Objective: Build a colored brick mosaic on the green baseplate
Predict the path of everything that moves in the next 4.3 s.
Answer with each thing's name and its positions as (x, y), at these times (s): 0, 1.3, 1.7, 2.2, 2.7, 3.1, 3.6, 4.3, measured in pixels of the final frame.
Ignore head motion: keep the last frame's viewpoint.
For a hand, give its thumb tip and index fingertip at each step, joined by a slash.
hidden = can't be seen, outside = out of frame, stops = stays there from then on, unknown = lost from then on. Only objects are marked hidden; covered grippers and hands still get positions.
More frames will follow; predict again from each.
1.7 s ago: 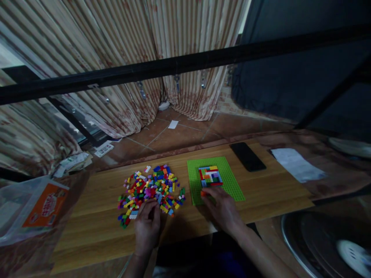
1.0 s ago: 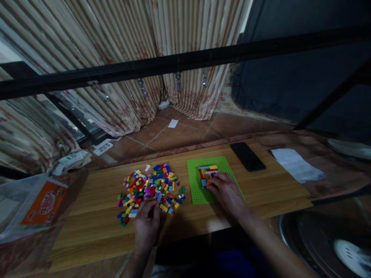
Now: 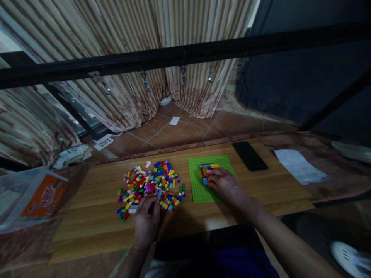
right hand: (208, 182)/(207, 185) (216, 173)/(213, 161) (214, 170)/(212, 167) (223, 180)/(226, 178) (208, 185)/(207, 171) (202, 191)/(204, 172) stops

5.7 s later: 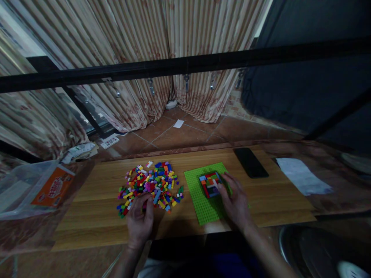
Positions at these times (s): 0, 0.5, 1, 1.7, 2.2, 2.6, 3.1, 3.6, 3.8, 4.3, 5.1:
left hand: (151, 199)/(153, 198) (198, 187)/(200, 177) (208, 187)/(207, 177) (208, 187)/(208, 177) (206, 172)/(210, 172) (207, 173)/(211, 174) (206, 174)/(212, 174) (183, 210)/(188, 202) (166, 214)/(168, 206) (159, 203)/(163, 197) (168, 208)/(171, 204)

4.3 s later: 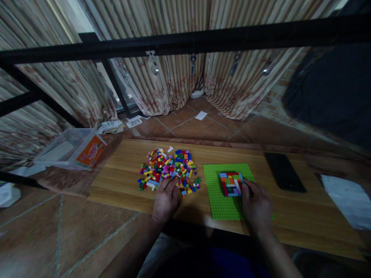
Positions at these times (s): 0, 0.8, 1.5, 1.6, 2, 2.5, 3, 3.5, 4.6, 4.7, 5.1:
left hand: (175, 186)/(180, 181) (183, 192)/(186, 190) (178, 189)/(182, 185) (178, 190)/(182, 186) (179, 191)/(181, 186) (179, 190)/(181, 190) (178, 190)/(180, 186) (179, 190)/(181, 187) (184, 194)/(186, 185) (184, 195)/(187, 187) (161, 205)/(159, 192)

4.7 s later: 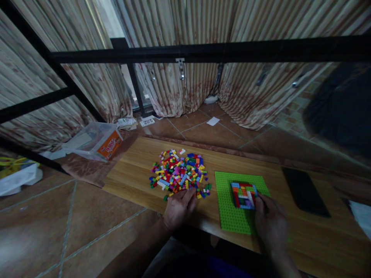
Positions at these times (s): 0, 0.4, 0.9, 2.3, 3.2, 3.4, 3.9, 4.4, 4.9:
left hand: (194, 199)/(197, 190) (171, 205)/(170, 191) (173, 197)/(175, 192) (166, 190)/(170, 190) (163, 188)/(167, 189) (163, 188)/(166, 189) (163, 186)/(166, 186) stops

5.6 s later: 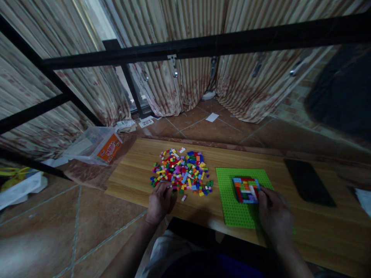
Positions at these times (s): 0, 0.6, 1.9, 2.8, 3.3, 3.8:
left hand: (171, 187)/(173, 187) (172, 187)/(172, 185) (173, 191)/(172, 184) (180, 191)/(181, 184) (189, 187)/(192, 178) (202, 185)/(201, 176)

